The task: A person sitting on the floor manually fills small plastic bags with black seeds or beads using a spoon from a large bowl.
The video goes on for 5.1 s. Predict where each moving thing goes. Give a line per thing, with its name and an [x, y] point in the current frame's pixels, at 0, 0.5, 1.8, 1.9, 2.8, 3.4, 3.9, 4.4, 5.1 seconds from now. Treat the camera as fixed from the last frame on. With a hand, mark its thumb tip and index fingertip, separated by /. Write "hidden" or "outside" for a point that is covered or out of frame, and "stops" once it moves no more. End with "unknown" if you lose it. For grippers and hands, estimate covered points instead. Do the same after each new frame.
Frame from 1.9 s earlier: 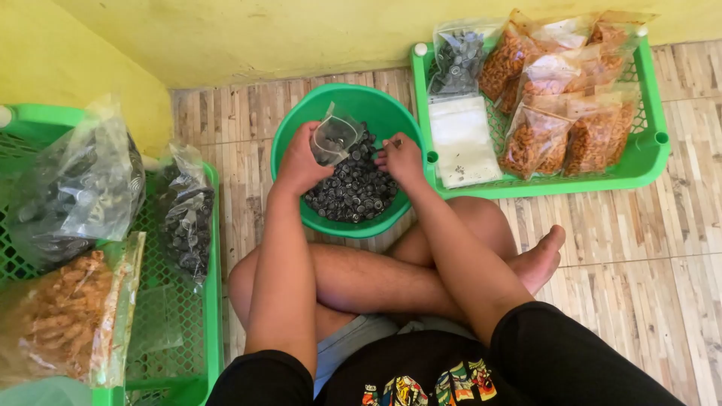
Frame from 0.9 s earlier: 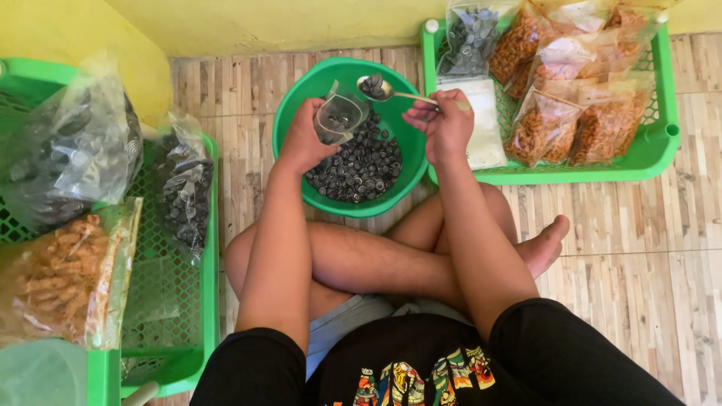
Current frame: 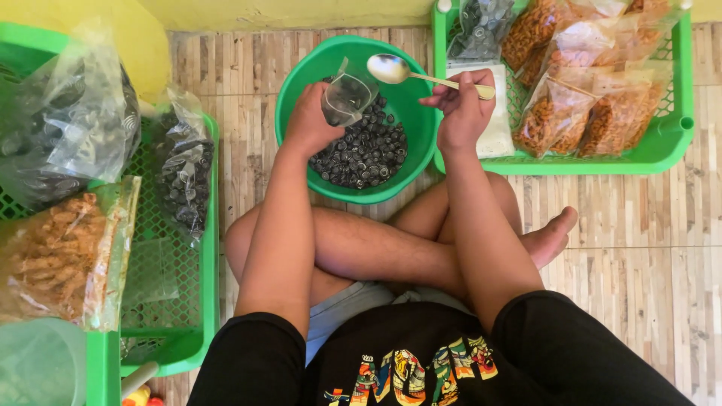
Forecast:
small clear plastic bag: [346, 98] [346, 99] [347, 102] [347, 102] [350, 97] [345, 99] [315, 85] [316, 82] [338, 88]
metal spoon: [424, 78] [391, 114] [416, 84] [412, 88] [425, 91] [391, 119] [391, 115] hidden hidden
green bowl of black pieces: [355, 120] [355, 120] [355, 120] [355, 120] [355, 120] [355, 120] [355, 120] [363, 120] [366, 103]
left hand: [341, 131]/[334, 94] [340, 133]/[333, 96] [342, 136]/[334, 96] [343, 136]/[335, 97] [346, 130]/[335, 95] [342, 131]/[333, 94] [326, 112]/[305, 86] [329, 111]/[306, 91] [341, 122]/[327, 89]
right hand: [471, 75]/[461, 81] [396, 110]/[401, 116] [456, 74]/[450, 81] [447, 78]/[442, 84] [461, 73]/[445, 89] [391, 113]/[392, 118] [393, 107]/[399, 113] [356, 198]/[371, 171] [368, 192]/[382, 161]

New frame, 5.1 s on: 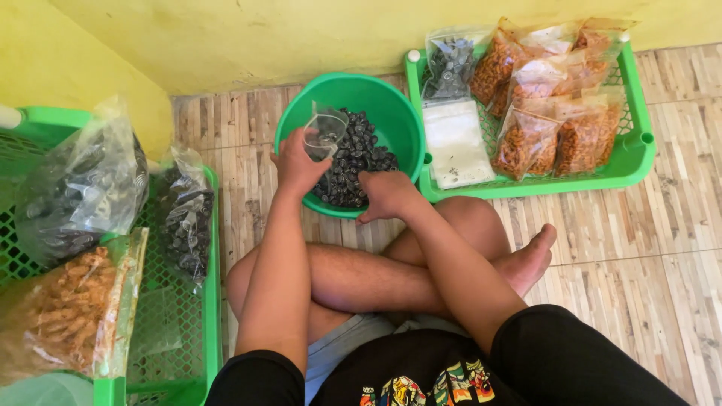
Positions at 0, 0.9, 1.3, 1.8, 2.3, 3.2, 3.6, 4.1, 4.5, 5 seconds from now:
small clear plastic bag: [324, 133] [332, 127] [328, 120] stops
metal spoon: hidden hidden hidden [373, 128] [383, 120] [387, 93] [382, 88] [390, 84] [384, 120] [380, 123]
green bowl of black pieces: [350, 144] [352, 133] [350, 128] stops
left hand: [329, 163]/[314, 135] [337, 159]/[322, 130] [335, 153]/[320, 123] [334, 150]/[318, 119] [332, 147]/[312, 118] [336, 139]/[304, 105] [343, 138]/[304, 107] [340, 137]/[306, 111] [338, 142]/[309, 118] [335, 145]/[310, 120]
right hand: [359, 225]/[369, 195] [353, 211]/[371, 181] [351, 204]/[368, 171] [366, 130]/[367, 129] [382, 115]/[383, 121] [411, 90]/[399, 90] [405, 79]/[395, 85] [424, 74]/[414, 82] [385, 115]/[389, 120] [379, 121]/[375, 127]

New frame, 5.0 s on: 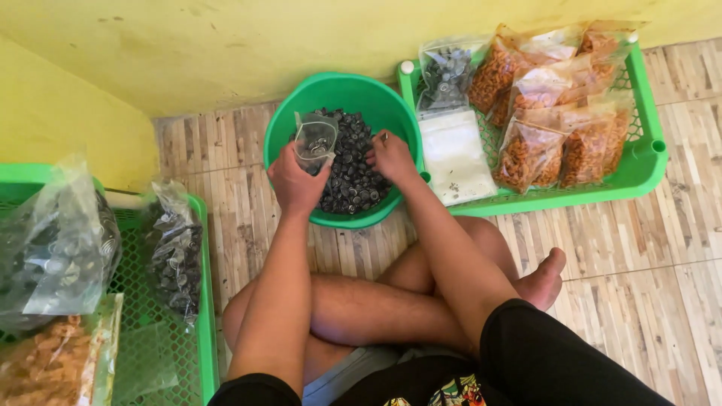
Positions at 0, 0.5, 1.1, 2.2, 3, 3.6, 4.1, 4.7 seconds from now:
metal spoon: [376, 140] [380, 124] [379, 114] [377, 141] [387, 113] [353, 129] [386, 113] [380, 139]
right hand: [374, 139]/[371, 144] [404, 119]/[393, 121] [412, 104]/[402, 112] [376, 140]/[378, 145] [421, 107]/[412, 109] [374, 123]/[369, 127] [421, 108]/[413, 111] [379, 139]/[383, 141]

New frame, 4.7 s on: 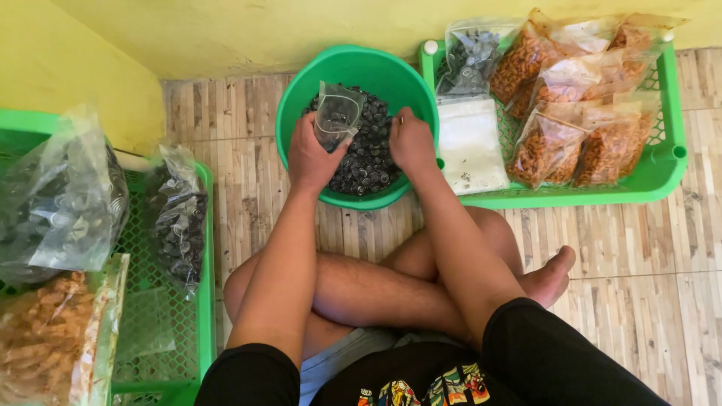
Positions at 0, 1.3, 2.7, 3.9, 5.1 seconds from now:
metal spoon: [396, 121] [412, 86] [385, 128] [402, 92] [379, 136]
right hand: [395, 120]/[399, 122] [452, 80]/[444, 85] [381, 128]/[380, 131] [437, 88]/[433, 90] [388, 132]/[383, 134]

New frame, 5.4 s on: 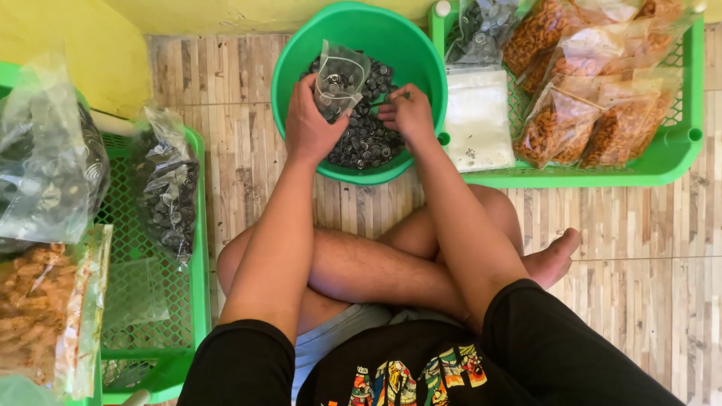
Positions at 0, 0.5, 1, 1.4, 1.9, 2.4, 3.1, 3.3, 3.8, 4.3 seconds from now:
metal spoon: [382, 103] [384, 89] [421, 44] [381, 75] [424, 54] [392, 96] [386, 94] [390, 87] [415, 51] [377, 79]
right hand: [395, 97]/[391, 98] [406, 86]/[404, 86] [462, 45]/[456, 49] [402, 72]/[400, 78] [446, 58]/[442, 59] [395, 92]/[394, 97] [402, 88]/[396, 88] [410, 82]/[405, 82] [452, 51]/[446, 52] [394, 81]/[390, 87]

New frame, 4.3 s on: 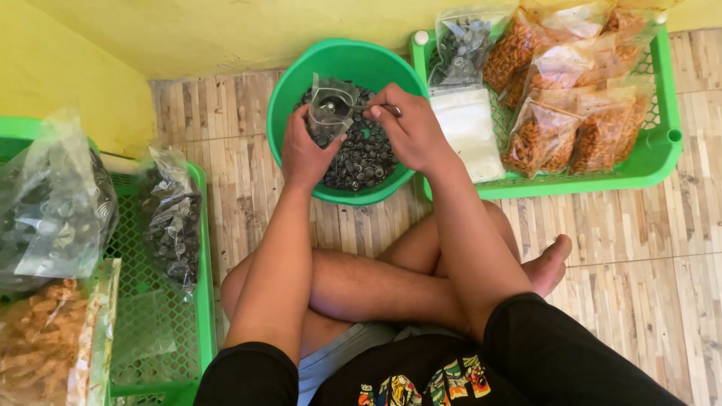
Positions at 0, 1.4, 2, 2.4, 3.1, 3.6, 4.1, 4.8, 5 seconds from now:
metal spoon: [360, 107] [369, 114] [396, 76] [380, 91] [384, 118] [368, 120] [397, 79] [380, 82] [403, 80]
right hand: [375, 108]/[373, 113] [392, 108]/[386, 109] [432, 76]/[428, 77] [402, 92]/[398, 92] [389, 115]/[389, 116] [387, 113]/[382, 113] [430, 82]/[428, 81] [407, 87]/[403, 87] [424, 83]/[421, 83]

